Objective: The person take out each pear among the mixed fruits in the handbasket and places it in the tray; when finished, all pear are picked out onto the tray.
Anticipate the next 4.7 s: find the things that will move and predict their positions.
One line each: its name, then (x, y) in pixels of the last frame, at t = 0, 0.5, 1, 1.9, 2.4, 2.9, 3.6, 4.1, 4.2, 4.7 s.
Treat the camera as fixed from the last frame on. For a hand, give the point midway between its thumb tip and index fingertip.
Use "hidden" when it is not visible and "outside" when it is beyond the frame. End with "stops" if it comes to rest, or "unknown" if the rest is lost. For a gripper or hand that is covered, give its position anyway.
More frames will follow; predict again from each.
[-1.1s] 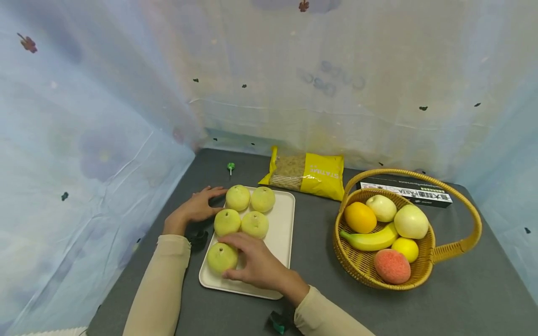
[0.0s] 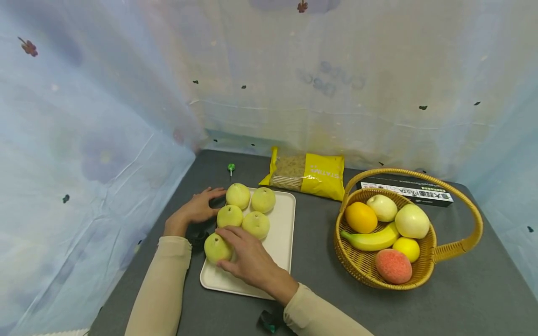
yellow-green pear: (412, 222) (412, 222) (412, 222) (412, 222) (408, 218) (400, 215) (355, 228) (330, 232) (323, 232) (288, 238)
right hand: (211, 249) (238, 249) (340, 218) (398, 213) (403, 215) (394, 211) (354, 228) (328, 230) (321, 231) (284, 238)

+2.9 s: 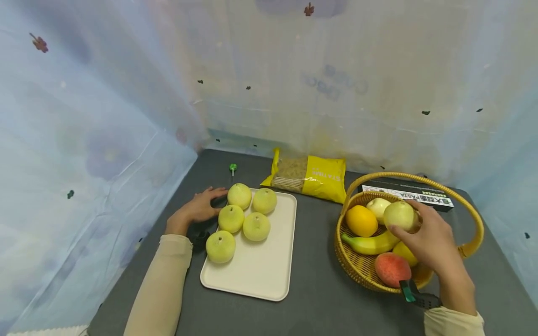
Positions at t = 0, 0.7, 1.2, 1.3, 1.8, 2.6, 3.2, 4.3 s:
yellow-green pear: (401, 218) (356, 231) (332, 233) (325, 233) (290, 239) (256, 249) (250, 251) (250, 248)
right hand: (394, 214) (355, 231) (329, 232) (322, 232) (286, 239) (250, 250) (243, 253) (249, 250)

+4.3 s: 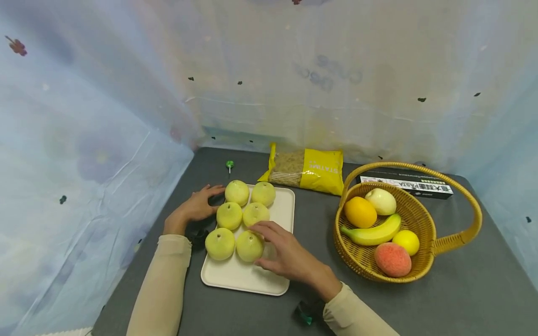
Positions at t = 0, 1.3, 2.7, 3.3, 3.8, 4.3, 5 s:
yellow-green pear: (381, 202) (381, 202) (380, 202) (378, 195) (369, 202) (327, 231) (255, 269)
right hand: (247, 247) (375, 194) (378, 199) (374, 192) (366, 199) (324, 232) (250, 271)

